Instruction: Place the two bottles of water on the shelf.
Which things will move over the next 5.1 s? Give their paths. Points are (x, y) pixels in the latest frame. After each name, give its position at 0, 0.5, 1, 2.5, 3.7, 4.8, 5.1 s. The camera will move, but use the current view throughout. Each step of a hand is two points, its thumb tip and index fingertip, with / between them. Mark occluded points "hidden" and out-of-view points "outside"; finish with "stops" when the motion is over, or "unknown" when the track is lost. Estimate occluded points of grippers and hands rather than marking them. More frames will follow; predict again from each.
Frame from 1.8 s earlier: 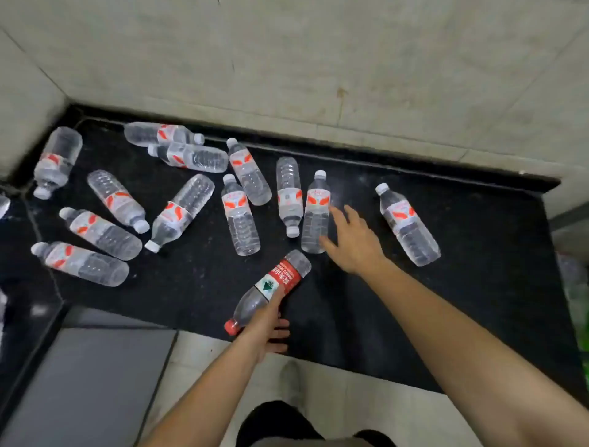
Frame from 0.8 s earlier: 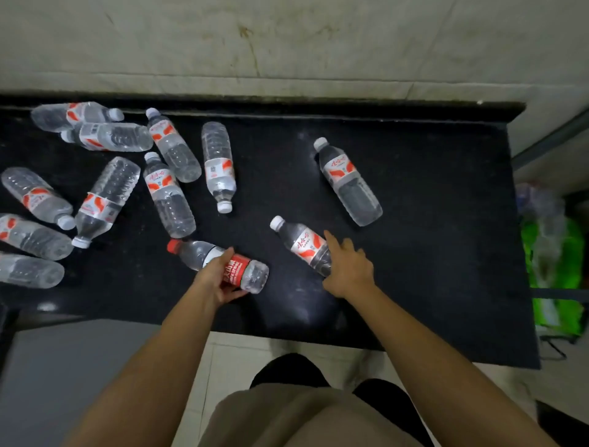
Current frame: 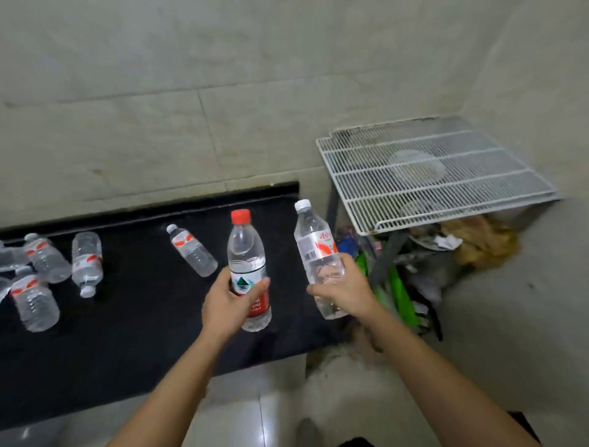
red-capped water bottle: (248, 272) (325, 246) (388, 147) (377, 98) (377, 104) stops
white-capped water bottle: (320, 260) (450, 227) (508, 131) (409, 83) hidden hidden hidden
white-capped water bottle: (192, 251) (192, 251) (192, 251) (192, 251) (192, 251) (192, 251) (175, 254)
left hand: (268, 280)/(250, 273) (353, 257)/(323, 240) (402, 119)/(392, 134) (391, 100)/(379, 88) (218, 247)/(180, 246) (54, 300)/(27, 308) (38, 282)/outside
right hand: (309, 292)/(325, 266) (430, 234)/(441, 224) (522, 103)/(492, 117) (407, 77)/(403, 79) (278, 186)/(272, 152) (171, 263)/(191, 231) (163, 264)/(182, 239)

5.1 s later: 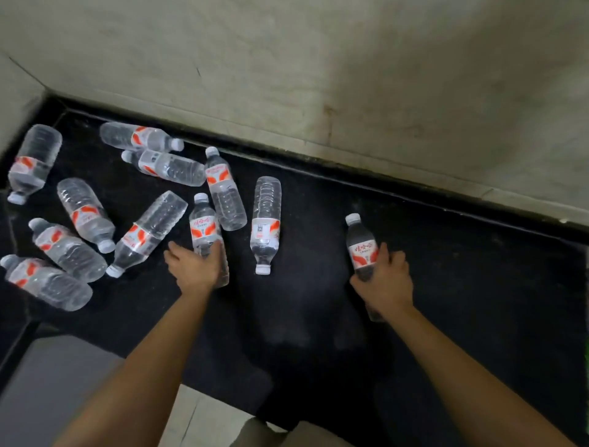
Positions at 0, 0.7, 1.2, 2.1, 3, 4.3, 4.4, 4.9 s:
white-capped water bottle: (208, 240) (226, 300) (261, 302) outside outside outside outside outside
white-capped water bottle: (365, 263) (331, 293) (379, 345) hidden hidden outside outside outside
left hand: (219, 241)/(170, 244) (238, 303)/(216, 304) (269, 339)/(266, 305) unknown
right hand: (353, 279)/(384, 249) (311, 299)/(343, 276) (353, 364)/(386, 333) unknown

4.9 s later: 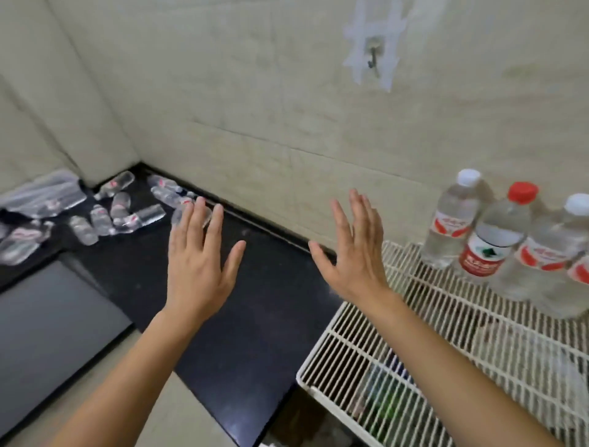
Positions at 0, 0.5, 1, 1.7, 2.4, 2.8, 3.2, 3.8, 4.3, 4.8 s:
white-capped water bottle: (83, 229) (83, 229) (83, 229) (83, 229) (87, 233) (83, 234) (74, 232) (108, 178) (76, 244) outside
white-capped water bottle: (143, 218) (143, 218) (143, 218) (143, 218) (139, 223) (122, 242) (111, 256) (117, 194) outside outside
left hand: (237, 240)/(213, 208) (23, 290)/(4, 263) outside (49, 217)/(39, 211) (89, 219)/(72, 222) (84, 223)/(73, 220) (79, 224)/(73, 217) (104, 180)/(107, 162) (51, 255)/(52, 217) outside
right hand: (314, 240)/(337, 199) (122, 263)/(129, 223) (61, 251)/(68, 221) (103, 207)/(106, 188) (131, 226)/(133, 217) (103, 244)/(128, 235) (97, 259)/(124, 247) (99, 174)/(130, 183) outside outside

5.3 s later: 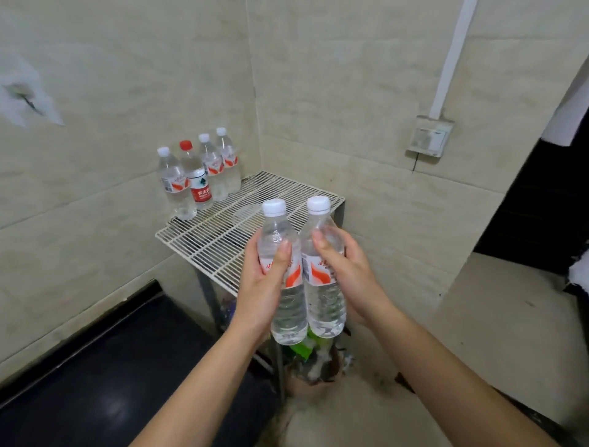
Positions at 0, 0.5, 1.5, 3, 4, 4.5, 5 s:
white-capped water bottle: (282, 273) (259, 183) (189, 185) stops
white-capped water bottle: (323, 267) (284, 173) (210, 172) (208, 178) stops
left hand: (287, 242)/(277, 224) (268, 163)/(249, 159) (199, 173)/(168, 167) (130, 309)/(69, 328) unknown
right hand: (309, 232)/(317, 222) (275, 154)/(276, 150) (201, 162)/(199, 165) (151, 251)/(127, 224) outside outside outside

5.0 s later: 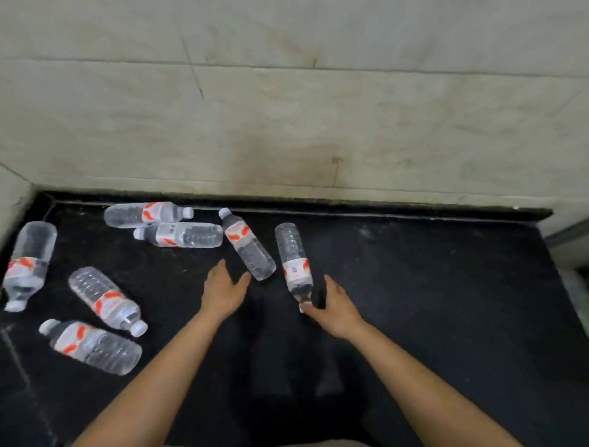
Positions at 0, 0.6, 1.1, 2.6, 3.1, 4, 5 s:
white-capped water bottle: (248, 244) (247, 245) (245, 291) (383, 355) outside hidden outside
white-capped water bottle: (294, 265) (301, 265) (310, 263) outside hidden hidden outside
left hand: (248, 272)/(220, 260) (251, 227)/(238, 238) (249, 283)/(243, 287) (395, 321)/(398, 324) outside unknown
right hand: (302, 305)/(329, 274) (315, 307)/(325, 288) (320, 263)/(315, 245) (540, 426)/(547, 406) unknown

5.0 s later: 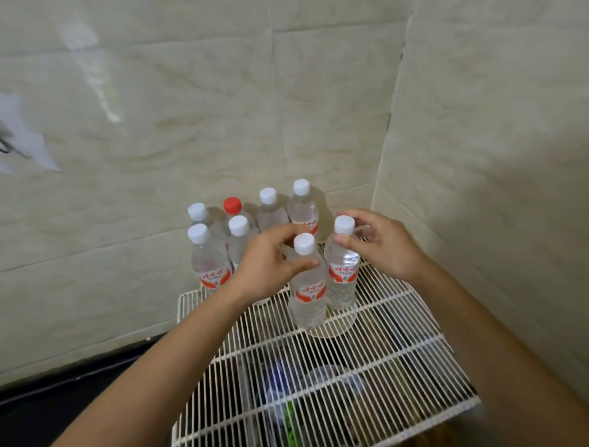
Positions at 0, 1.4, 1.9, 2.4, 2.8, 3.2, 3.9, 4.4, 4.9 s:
white-capped water bottle: (307, 281) (268, 242) hidden hidden hidden hidden hidden hidden hidden
white-capped water bottle: (342, 263) (294, 244) hidden hidden hidden hidden hidden hidden hidden
left hand: (316, 262)/(311, 232) (90, 267)/(53, 236) unknown
right hand: (336, 239)/(336, 214) (185, 215)/(203, 171) outside unknown

